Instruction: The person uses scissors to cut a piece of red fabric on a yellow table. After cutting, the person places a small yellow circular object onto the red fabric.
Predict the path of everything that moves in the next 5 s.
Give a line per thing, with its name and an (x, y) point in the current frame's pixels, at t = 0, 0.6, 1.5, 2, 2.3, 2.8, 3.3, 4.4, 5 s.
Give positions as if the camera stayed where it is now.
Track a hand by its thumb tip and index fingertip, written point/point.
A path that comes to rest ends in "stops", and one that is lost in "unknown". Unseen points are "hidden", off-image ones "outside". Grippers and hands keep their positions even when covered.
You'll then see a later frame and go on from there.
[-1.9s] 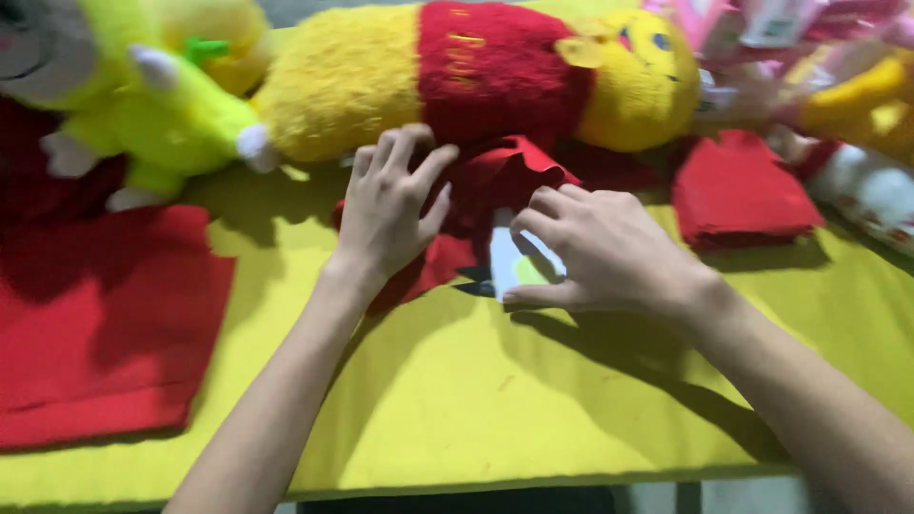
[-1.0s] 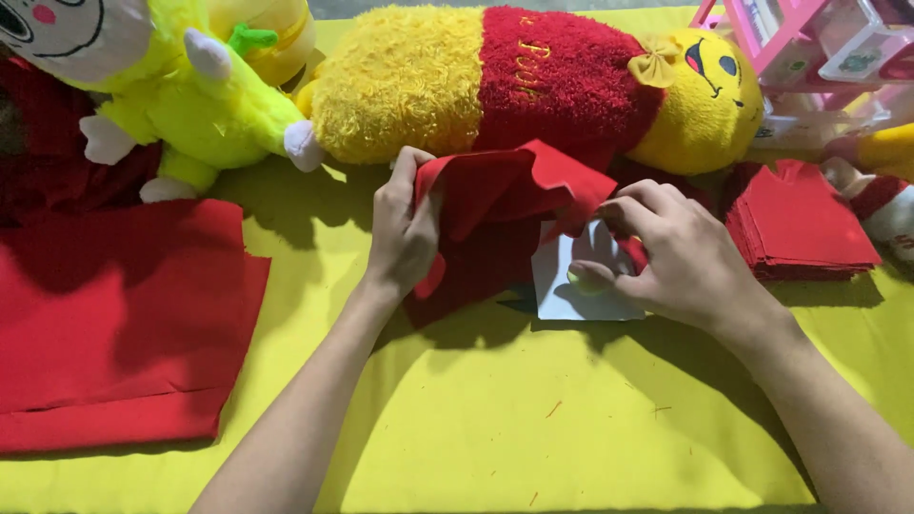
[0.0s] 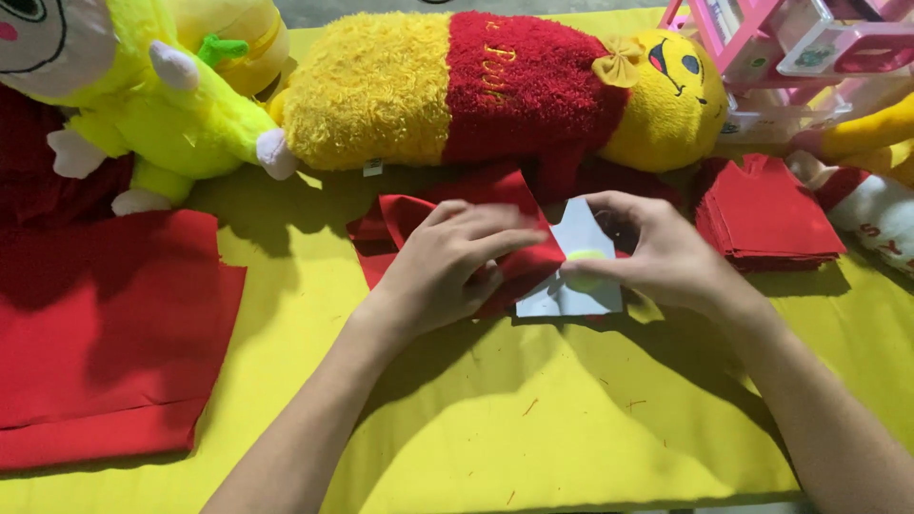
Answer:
large red fabric scrap: (450, 221) (401, 234) stops
white vest-shaped template: (574, 264) (558, 226) (592, 211) (585, 206) stops
round yellow tailor's chalk: (586, 268) (588, 230) (632, 199) hidden hidden hidden hidden (514, 334) (509, 339)
red and green thread snips: (515, 304) (515, 304) (515, 304) (515, 304) (531, 282) (577, 271) (555, 238) (572, 253) (572, 253)
small vest-shaped red fabric piece: hidden (540, 294) (540, 294) (550, 360) (517, 340) (549, 324) (539, 343) (520, 347) (521, 341)
left hand: (490, 259)/(542, 239) (524, 253)/(519, 222) (536, 319)/(571, 296) (519, 381)/(550, 327) (466, 380)/(489, 281) (518, 346)/(495, 351) (513, 381)/(529, 327) (513, 381)/(524, 322) (513, 384)/(519, 324)
right hand: (566, 271)/(566, 210) (573, 212)/(561, 193) (633, 179)/(622, 150) (614, 271)/(563, 267) (556, 318)/(561, 290) (593, 297)/(601, 277) (557, 280)/(524, 267) (516, 345)/(507, 336) (513, 347)/(504, 337)

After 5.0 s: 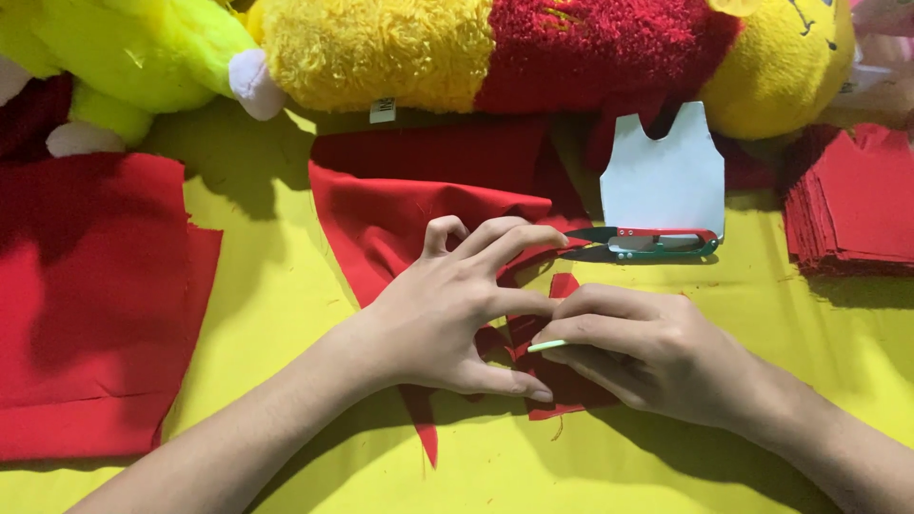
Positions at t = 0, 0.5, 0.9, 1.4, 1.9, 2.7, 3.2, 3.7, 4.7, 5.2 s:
round yellow tailor's chalk: (548, 346) (562, 344) (602, 335) (567, 322) (611, 295) (603, 317) (603, 311) (598, 302) (594, 303) (589, 304)
small vest-shaped red fabric piece: (566, 368) (566, 368) (566, 368) (566, 368) (572, 354) (566, 358) (562, 358) (559, 355) stops
left hand: (551, 404)/(558, 324) (551, 403)/(568, 318) (550, 403)/(571, 313) (548, 404)/(559, 305) (544, 423)/(529, 312) (553, 398)/(579, 296) (558, 404)/(569, 302) (554, 375)/(576, 290) (548, 381)/(569, 288) (549, 388)/(564, 287)
right hand: (553, 357)/(541, 342) (570, 356)/(555, 341) (606, 351)/(597, 334) (558, 338)/(555, 290) (596, 298)/(594, 280) (587, 315)/(597, 308) (584, 312)/(596, 305) (589, 304)/(585, 287) (581, 307)/(584, 288) (578, 313)/(568, 284)

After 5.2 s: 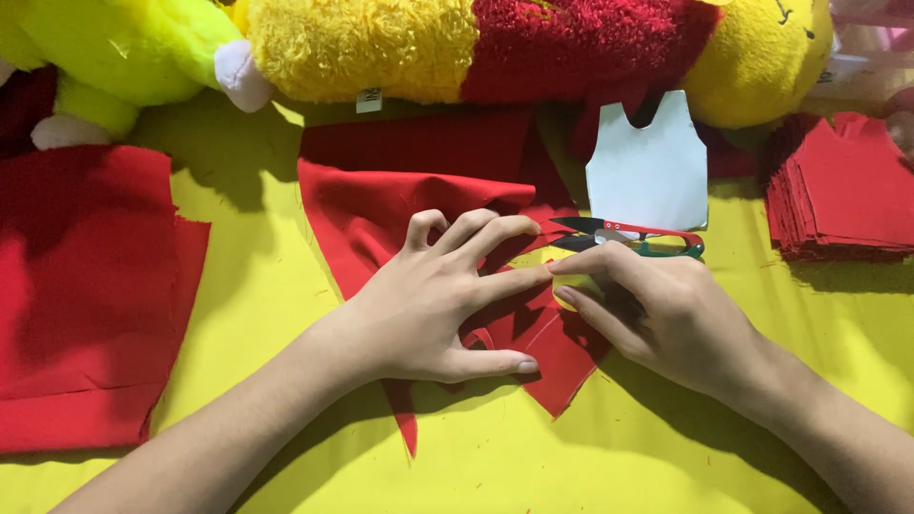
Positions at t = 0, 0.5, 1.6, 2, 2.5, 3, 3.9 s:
round yellow tailor's chalk: (576, 291) (581, 289) (574, 293) (595, 279) (563, 285) (557, 292) (570, 282)
right hand: (565, 301)/(555, 272) (566, 289)/(575, 271) (559, 289)/(575, 284) (585, 275)/(594, 260) (574, 293)/(559, 278) (572, 295)/(553, 279) (562, 279)/(557, 278)

